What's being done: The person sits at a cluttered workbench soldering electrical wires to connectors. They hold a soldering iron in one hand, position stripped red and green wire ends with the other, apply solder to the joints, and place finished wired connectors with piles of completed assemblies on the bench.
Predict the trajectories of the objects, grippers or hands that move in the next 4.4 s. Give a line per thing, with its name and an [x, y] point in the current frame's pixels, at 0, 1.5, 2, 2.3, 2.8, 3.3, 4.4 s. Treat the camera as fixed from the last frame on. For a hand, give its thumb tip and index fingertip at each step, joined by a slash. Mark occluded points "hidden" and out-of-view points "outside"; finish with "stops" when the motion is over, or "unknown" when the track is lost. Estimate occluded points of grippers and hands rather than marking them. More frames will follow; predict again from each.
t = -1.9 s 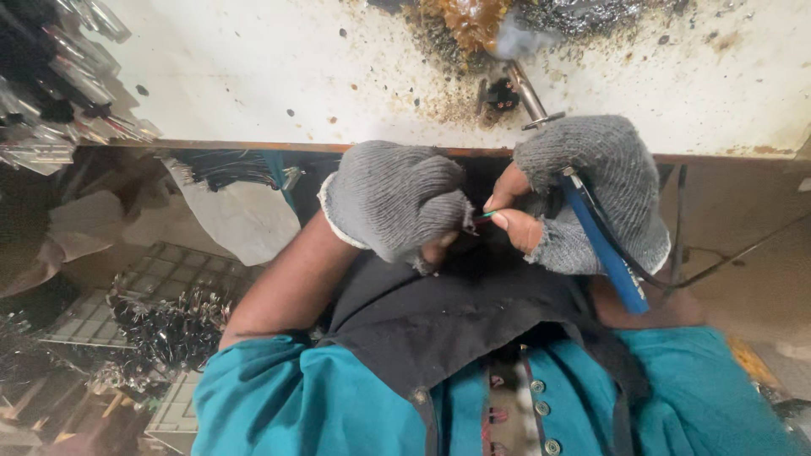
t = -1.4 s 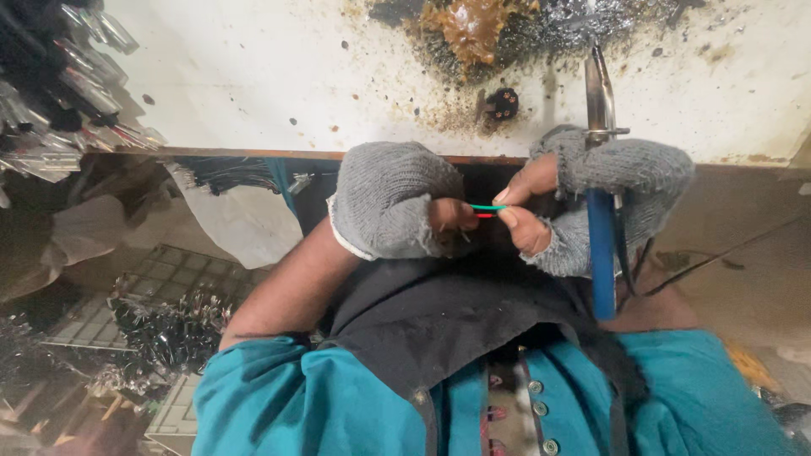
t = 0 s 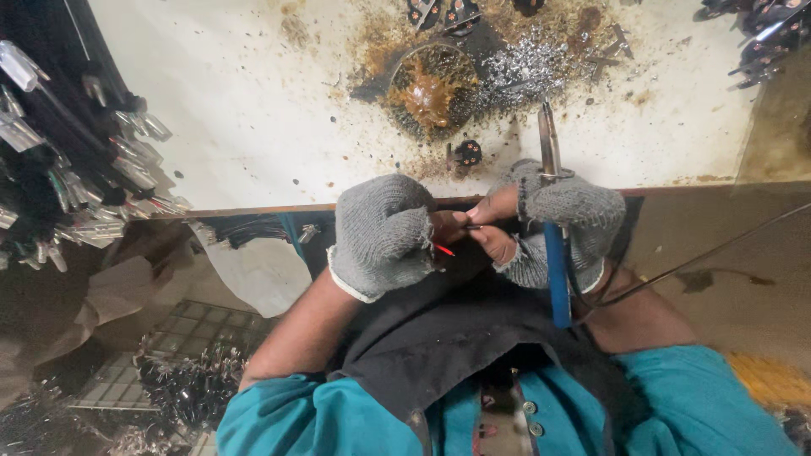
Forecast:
blue-handled soldering iron: [553, 218] [549, 235] [553, 234] [555, 244] [557, 245] [539, 194] [544, 231]
black cable with red and green wires: [450, 237] [447, 245] [450, 239] [449, 242] [445, 243] [342, 142] [433, 188]
round black connector disc: [468, 153] [468, 153] [468, 153] [468, 153] [468, 153] [466, 155] [454, 169]
left hand: [447, 259]/[456, 221] [447, 246]/[442, 234] [454, 238]/[450, 229] [450, 243]/[445, 230] [452, 239]/[444, 230] [371, 144]/[353, 151] [438, 201]/[431, 186]
right hand: [472, 222]/[479, 209] [471, 229]/[480, 221] [472, 238]/[485, 226] [469, 251]/[482, 233] [468, 245]/[482, 230] [469, 175]/[513, 165] [506, 267]/[517, 202]

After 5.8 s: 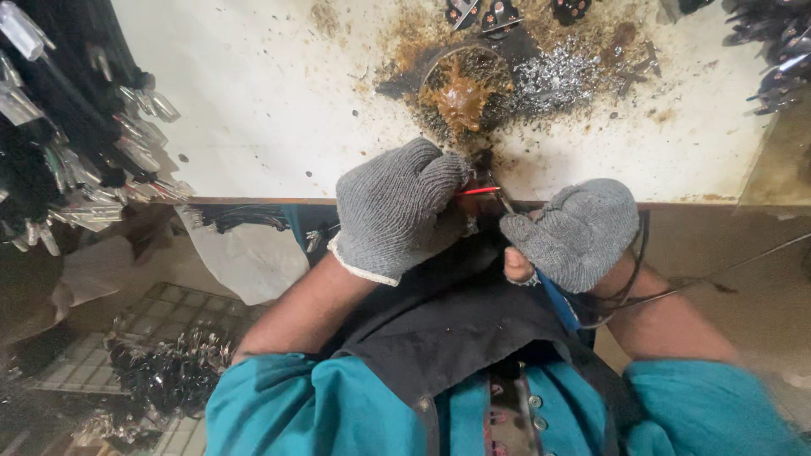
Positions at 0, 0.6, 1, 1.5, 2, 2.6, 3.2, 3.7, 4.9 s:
blue-handled soldering iron: [535, 260] [541, 258] [531, 256] [545, 260] [571, 205] [561, 266] [601, 238] [567, 192] [577, 242]
black cable with red and green wires: [466, 191] [467, 192] [471, 192] [470, 192] [471, 192] [468, 193] [468, 193] [470, 193] [462, 235]
round black connector disc: [480, 176] [480, 176] [480, 176] [482, 171] [483, 176] [482, 177] [481, 176] [482, 177] [454, 185]
left hand: [463, 204]/[455, 182] [464, 204]/[453, 183] [467, 206]/[457, 183] [468, 208]/[455, 187] [467, 206]/[455, 188] [473, 210]/[456, 186] [466, 209]/[458, 183] [466, 205]/[455, 185] [468, 251]/[457, 242]
right hand: [511, 256]/[515, 232] [515, 243]/[510, 228] [518, 230]/[522, 254] [514, 245]/[515, 231] [519, 203]/[529, 190] [524, 254]/[523, 241] [546, 243]/[563, 216] [500, 191]/[497, 171] [496, 246]/[500, 240]

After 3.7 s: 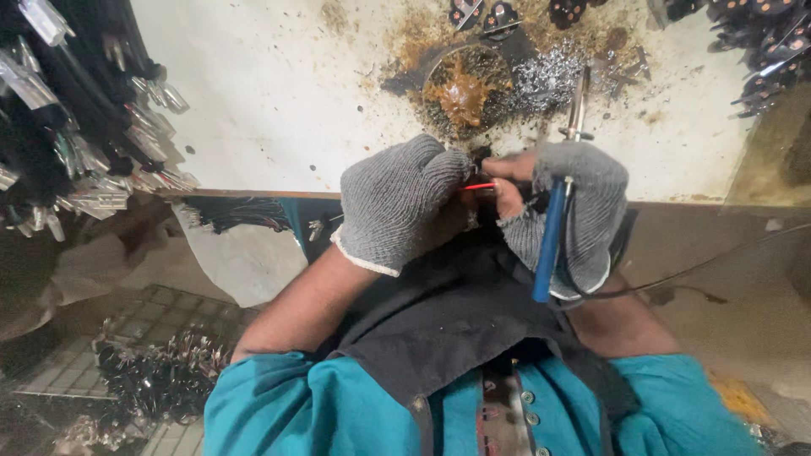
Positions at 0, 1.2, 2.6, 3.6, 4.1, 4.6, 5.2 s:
blue-handled soldering iron: [563, 185] [572, 234] [595, 213] [543, 205] [538, 210] [528, 250] [511, 245]
black cable with red and green wires: [470, 186] [462, 226] [393, 155] [462, 178] [465, 178] [458, 175] [457, 173]
round black connector disc: [482, 170] [455, 173] [371, 81] [474, 176] [474, 176] [468, 172] [467, 168]
left hand: [465, 199]/[456, 178] [468, 241]/[458, 231] [417, 158]/[391, 168] [459, 193]/[449, 182] [459, 190]/[452, 182] [459, 198]/[448, 191] [456, 202]/[451, 182]
right hand: [499, 185]/[496, 165] [494, 238]/[498, 232] [505, 201]/[521, 181] [478, 190]/[497, 169] [480, 190]/[495, 188] [493, 248]/[502, 229] [493, 261]/[507, 266]

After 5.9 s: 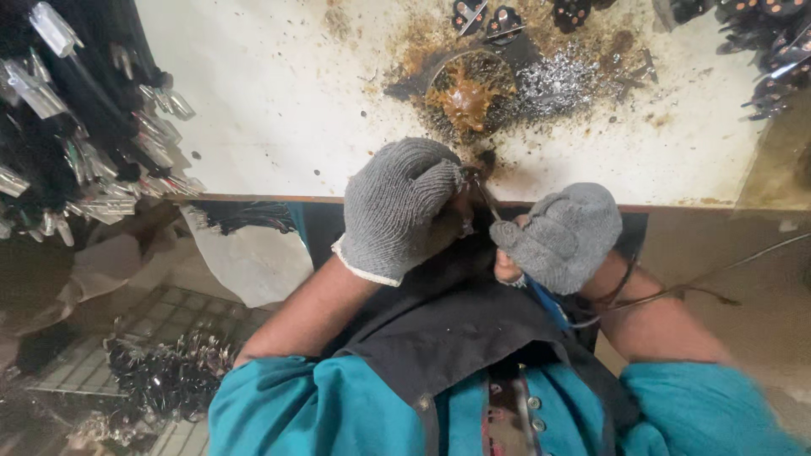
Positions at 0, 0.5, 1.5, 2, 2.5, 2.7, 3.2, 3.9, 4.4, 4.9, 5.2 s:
blue-handled soldering iron: [520, 253] [516, 252] [588, 89] [583, 206] [590, 193] [585, 201] [577, 173] [638, 233] [548, 267] [555, 271] [588, 249]
round black connector disc: hidden hidden [509, 78] [517, 184] [511, 187] [507, 192] [527, 165] [524, 186] stops
right hand: [505, 252]/[506, 248] [506, 243]/[506, 261] [542, 79]/[568, 18] [563, 188]/[556, 168] [520, 190]/[539, 183] [518, 194]/[525, 180] [532, 166]/[542, 158] [550, 235]/[558, 199] [514, 250]/[511, 238] [521, 256]/[526, 238] [536, 265]/[530, 228]

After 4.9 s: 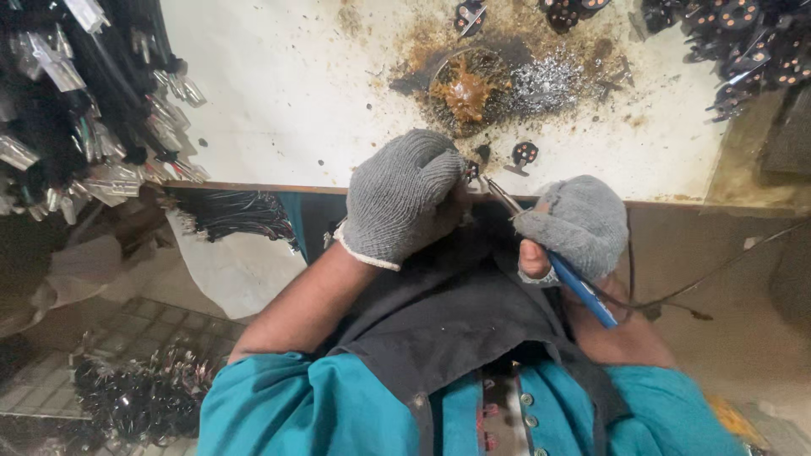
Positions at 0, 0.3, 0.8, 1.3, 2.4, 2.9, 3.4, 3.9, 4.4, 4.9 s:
blue-handled soldering iron: [547, 251] [578, 228] [527, 205] [585, 197] [567, 193] [572, 233] [581, 206] [585, 209] [587, 203] [588, 211]
black cable with red and green wires: [463, 175] [464, 177] [422, 190] hidden hidden hidden hidden hidden hidden hidden
black cable with red and green wires: hidden hidden hidden hidden outside [454, 249] [470, 209] [475, 211] [474, 224] [478, 221]
left hand: [458, 199]/[449, 178] [460, 203]/[450, 180] [405, 223]/[410, 177] [763, 68]/[804, 23] outside [422, 281]/[439, 243] [463, 224]/[458, 211] [444, 232]/[461, 217] [472, 241]/[469, 215] [483, 229]/[471, 218]
right hand: [516, 237]/[521, 222] [532, 241]/[524, 212] [484, 182]/[485, 180] [556, 190]/[539, 173] [528, 175]/[542, 153] [494, 231]/[497, 222] [500, 197]/[504, 194] [495, 216]/[510, 209] [501, 220]/[510, 215] [507, 215]/[509, 210]

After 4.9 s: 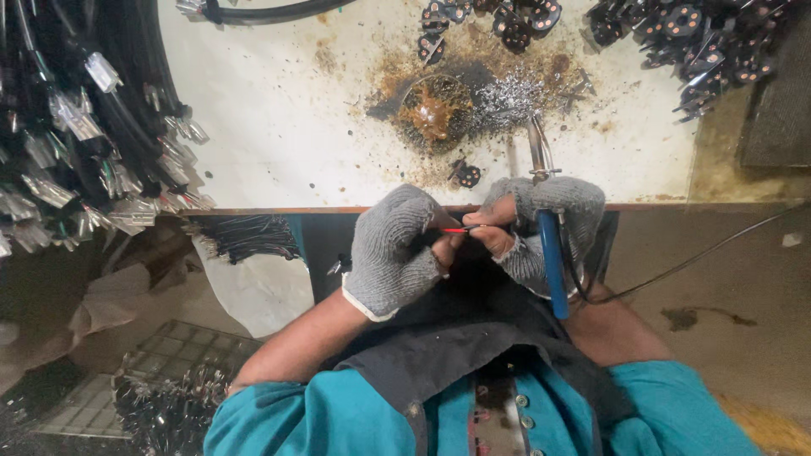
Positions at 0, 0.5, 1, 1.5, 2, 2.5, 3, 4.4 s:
blue-handled soldering iron: [546, 215] [545, 214] [548, 211] [553, 228] [530, 187] [519, 195] [557, 227] [516, 257]
black cable with red and green wires: [447, 231] [451, 220] [451, 226] [414, 260] [363, 132] [365, 135] [439, 197] [448, 189]
left hand: [455, 238]/[443, 229] [456, 223]/[450, 222] [458, 236]/[444, 223] [436, 232]/[426, 232] [398, 133]/[379, 137] [398, 129]/[376, 135] [449, 208]/[436, 196] [445, 206]/[438, 185]
right hand: [472, 223]/[474, 219] [469, 221]/[473, 213] [472, 228]/[479, 221] [478, 220]/[489, 216] [475, 181]/[511, 167] [470, 191]/[482, 172] [525, 252]/[523, 196] [501, 248]/[494, 241]

